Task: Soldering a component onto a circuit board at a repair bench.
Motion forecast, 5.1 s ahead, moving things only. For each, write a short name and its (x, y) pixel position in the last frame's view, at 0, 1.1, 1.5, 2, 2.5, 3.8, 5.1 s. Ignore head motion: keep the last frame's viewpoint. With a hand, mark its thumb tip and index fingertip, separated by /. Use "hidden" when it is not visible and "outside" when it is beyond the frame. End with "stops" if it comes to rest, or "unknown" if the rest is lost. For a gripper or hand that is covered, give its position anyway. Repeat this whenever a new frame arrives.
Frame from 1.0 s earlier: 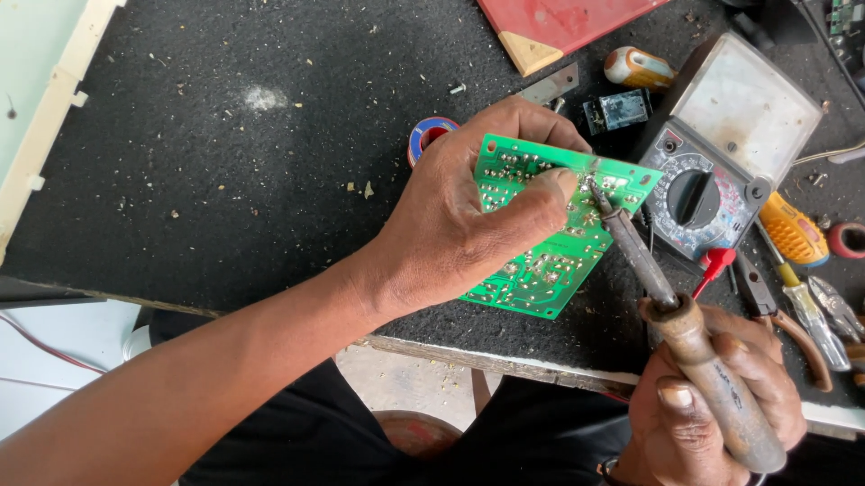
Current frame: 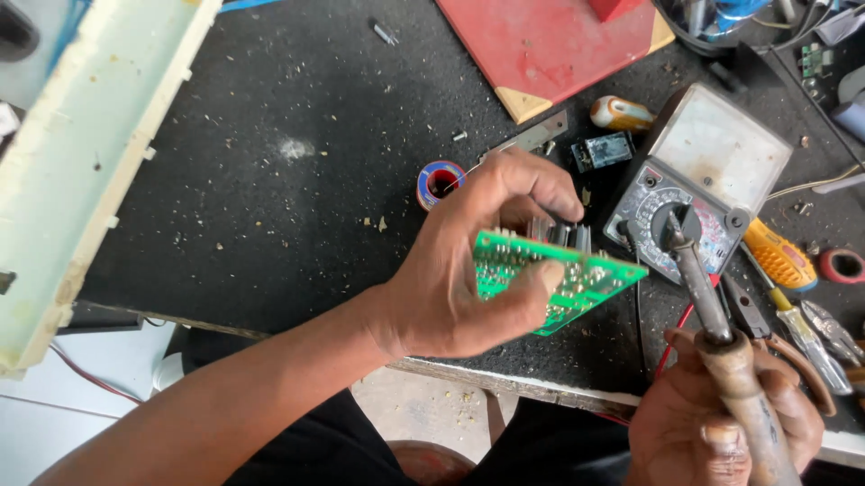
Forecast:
green circuit board: (557, 277) (559, 427) (559, 419) (560, 418) (561, 443) (570, 407) (539, 259)
wooden-handled soldering iron: (726, 358) (698, 336) (696, 334) (696, 334) (696, 334) (695, 337) (710, 340)
left hand: (548, 270)/(565, 214) (535, 474)/(592, 396) (539, 471)/(587, 384) (538, 468)/(582, 384) (533, 469)/(587, 416) (552, 440)/(585, 370) (542, 248)/(557, 204)
right hand: (730, 437)/(772, 391) (701, 409)/(752, 367) (696, 407)/(748, 363) (701, 409)/(746, 363) (697, 406)/(744, 362) (696, 409)/(745, 359) (708, 420)/(765, 374)

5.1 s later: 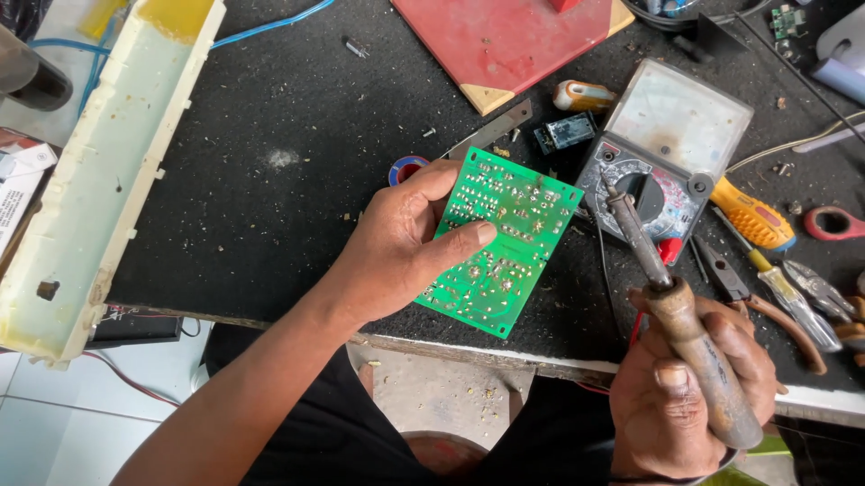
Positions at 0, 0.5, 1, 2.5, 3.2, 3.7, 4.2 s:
green circuit board: (500, 243) (553, 260) (552, 257) (476, 237) stops
wooden-handled soldering iron: (672, 308) (688, 320) (706, 318) (691, 317) (716, 319) (674, 364) (604, 377)
red and blue solder wire spool: (408, 171) (408, 171) (408, 171) (408, 171) (351, 167) (444, 413) (467, 417)
left hand: (490, 230)/(506, 189) (552, 222)/(564, 164) (575, 336)/(536, 187) (387, 214)/(439, 135) (336, 184)/(365, 136) (485, 402)/(497, 374) (514, 418)/(526, 395)
right hand: (674, 385)/(726, 336) (686, 395)/(743, 350) (706, 399)/(765, 351) (695, 394)/(749, 345) (720, 406)/(780, 348) (700, 419)/(612, 344) (571, 420)/(619, 426)

